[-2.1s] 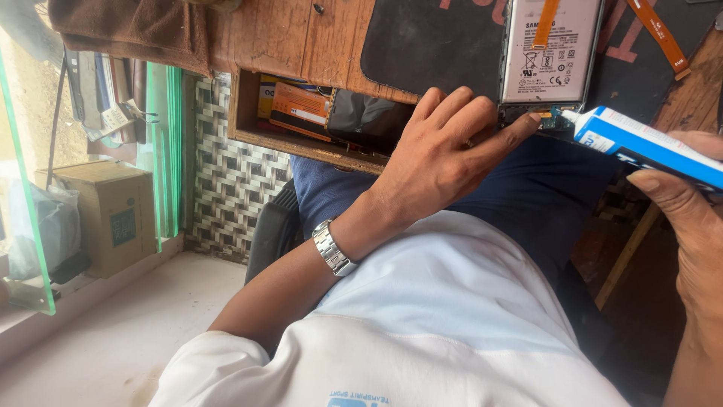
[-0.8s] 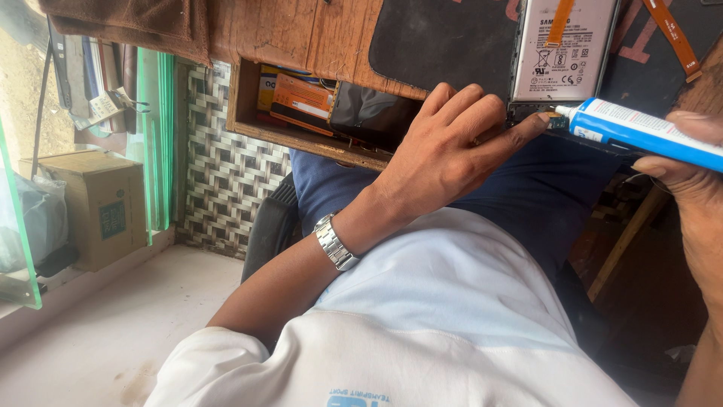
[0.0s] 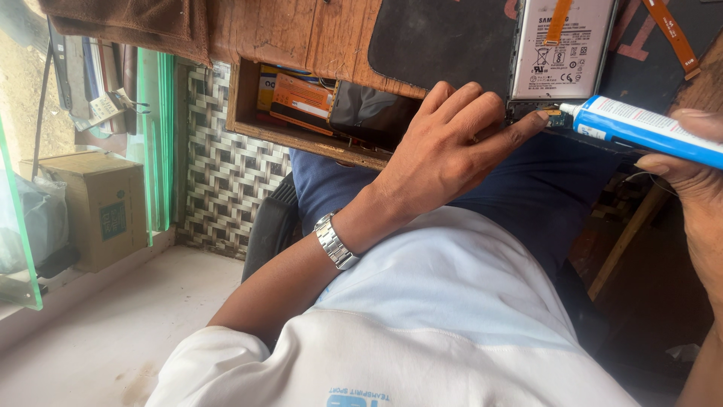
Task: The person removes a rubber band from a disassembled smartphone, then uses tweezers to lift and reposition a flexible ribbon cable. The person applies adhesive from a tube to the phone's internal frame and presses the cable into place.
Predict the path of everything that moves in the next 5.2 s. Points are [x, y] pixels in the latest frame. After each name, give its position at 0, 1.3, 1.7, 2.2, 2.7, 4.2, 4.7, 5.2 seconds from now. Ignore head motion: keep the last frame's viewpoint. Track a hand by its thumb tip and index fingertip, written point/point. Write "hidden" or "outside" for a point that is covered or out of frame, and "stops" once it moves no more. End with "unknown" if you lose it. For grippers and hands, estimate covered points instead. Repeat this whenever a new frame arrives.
blue and white T-7000 glue tube: [651, 131] [582, 200] [546, 208] [539, 204] [542, 200] [552, 201] [564, 201] [579, 182]
small white glue cap: hidden [549, 153] [525, 172] [516, 178] [523, 172] [542, 183] [553, 164] [593, 139]
left hand: [510, 148]/[547, 117] [549, 178]/[547, 153] [521, 185]/[523, 172] [509, 192]/[513, 177] [519, 183]/[521, 170] [514, 178]/[541, 170] [566, 188]/[574, 168] [614, 160]/[591, 129]
right hand: [591, 123]/[560, 119] [527, 189]/[533, 205] [504, 190]/[514, 194] [497, 187]/[521, 207] [502, 185]/[524, 195] [518, 196]/[550, 208] [523, 186]/[557, 186] [545, 170]/[582, 175]

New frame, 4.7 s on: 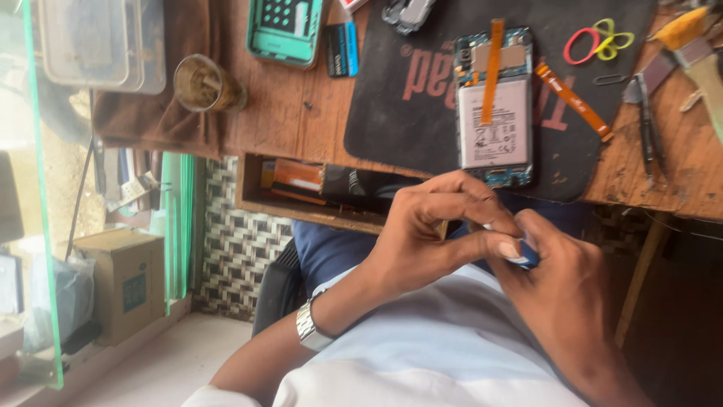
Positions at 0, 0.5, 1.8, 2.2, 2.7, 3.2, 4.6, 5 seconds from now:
blue and white T-7000 glue tube: [524, 254] [521, 240] [450, 131] [392, 124] [386, 108] [390, 109] [382, 104] [382, 104]
small white glue cap: [493, 228] [533, 202] [401, 110] [328, 90] hidden hidden [339, 38] [339, 38]
left hand: [507, 247]/[509, 231] [537, 223]/[517, 199] [395, 105]/[397, 97] [321, 76]/[331, 77] [357, 24]/[355, 36] [358, 23]/[356, 18] [471, 199]/[479, 173] [470, 197]/[479, 173]
right hand: [486, 243]/[517, 241] [500, 229]/[532, 232] [439, 155]/[466, 124] [458, 157]/[486, 86] [524, 169]/[535, 158] [495, 200]/[498, 182] [494, 194]/[499, 167] [495, 196]/[490, 174]

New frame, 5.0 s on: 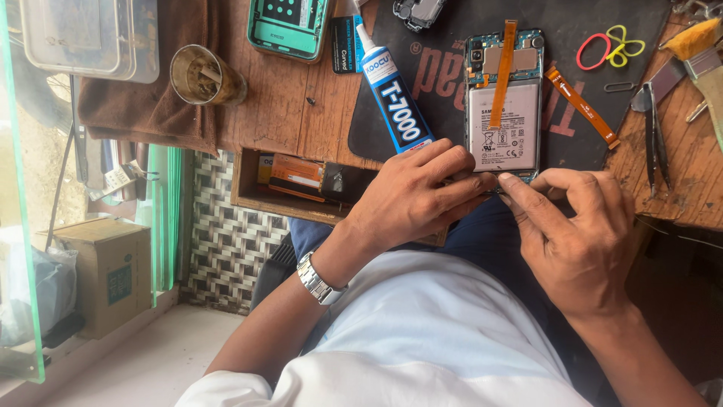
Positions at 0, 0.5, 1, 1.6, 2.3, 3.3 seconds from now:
blue and white T-7000 glue tube: [396, 104] [396, 104] [396, 104] [380, 91] [373, 86] [385, 96]
small white glue cap: [364, 36] [364, 36] [364, 36] [324, 44] [315, 47] [304, 65]
disassembled Samsung smartphone: [504, 111] [504, 111] [504, 111] [499, 94] [498, 77] [492, 92]
left hand: [481, 202]/[492, 178] [475, 203]/[498, 177] [472, 204]/[499, 180] [474, 196]/[487, 167] [480, 198]/[494, 146] [507, 114]/[531, 77]
right hand: [506, 201]/[503, 180] [507, 200]/[509, 180] [505, 203]/[522, 178] [524, 180]/[509, 167] [514, 166]/[506, 148] [523, 162]/[500, 152]

